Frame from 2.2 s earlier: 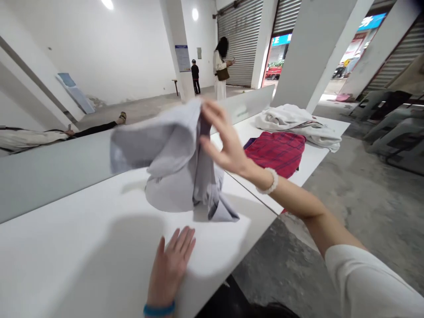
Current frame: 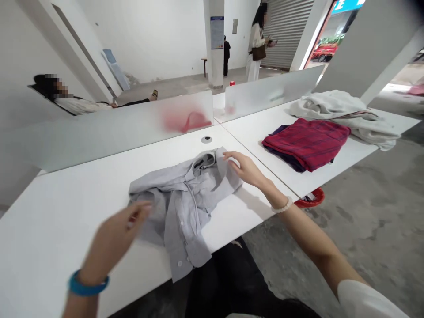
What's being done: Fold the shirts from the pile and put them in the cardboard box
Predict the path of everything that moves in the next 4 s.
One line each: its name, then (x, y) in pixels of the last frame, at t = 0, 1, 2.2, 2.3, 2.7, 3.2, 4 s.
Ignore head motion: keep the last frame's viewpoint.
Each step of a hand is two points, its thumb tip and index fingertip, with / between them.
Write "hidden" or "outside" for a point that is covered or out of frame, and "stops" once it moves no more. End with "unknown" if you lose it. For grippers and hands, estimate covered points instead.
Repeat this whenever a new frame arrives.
light gray button-up shirt: (185, 199) (175, 201) (178, 213) (179, 213) (180, 216) (174, 214) (168, 225)
left hand: (148, 208)/(147, 203) (72, 223)/(72, 225) (122, 240)/(123, 233) (125, 240)/(125, 232) (164, 211)/(167, 199) (169, 185)/(164, 185) (150, 179)/(149, 182)

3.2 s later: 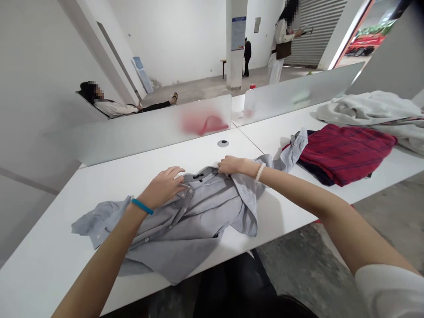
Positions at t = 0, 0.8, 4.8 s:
light gray button-up shirt: (189, 216) (185, 230) (198, 216)
left hand: (186, 188)/(181, 187) (172, 184)/(171, 186) unknown
right hand: (225, 173)/(223, 174) (195, 193)/(193, 189) (188, 154)/(188, 149)

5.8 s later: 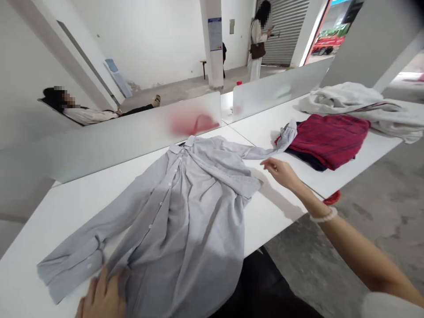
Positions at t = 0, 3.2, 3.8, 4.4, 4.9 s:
light gray button-up shirt: (189, 212) (197, 215) (199, 210) (200, 203) (201, 200)
left hand: (122, 284)/(130, 260) (185, 141)/(184, 142) (211, 154)/(205, 149) (195, 158)/(187, 154) (201, 165)/(198, 161)

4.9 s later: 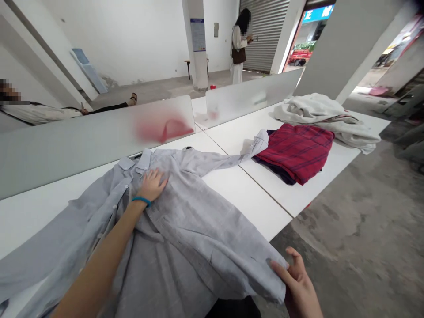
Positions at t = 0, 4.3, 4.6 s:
light gray button-up shirt: (156, 230) (160, 244) (161, 243)
left hand: (166, 181)/(165, 174) outside outside
right hand: (272, 258)/(274, 247) (125, 184)/(127, 173) (126, 183)/(128, 173)

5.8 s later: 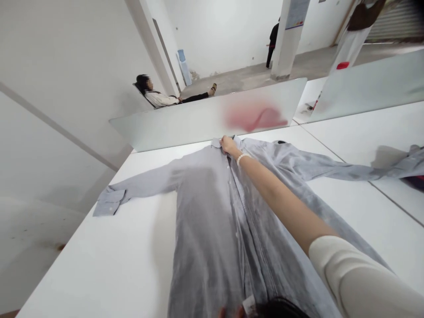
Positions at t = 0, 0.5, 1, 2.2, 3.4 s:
light gray button-up shirt: (235, 221) (240, 224) (241, 229) (242, 224) (242, 222)
right hand: (220, 142)/(221, 143) (231, 151)/(225, 150) (233, 164)/(229, 165) (237, 161)/(234, 161) (232, 159)/(229, 160)

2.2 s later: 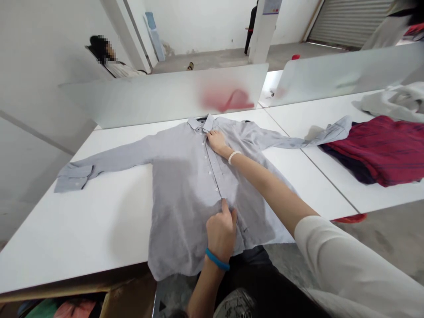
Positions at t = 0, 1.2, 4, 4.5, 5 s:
right hand: (209, 137)/(207, 137) (205, 134)/(203, 136) (194, 142)/(196, 135) (198, 150)/(199, 140) (228, 140)/(226, 130)

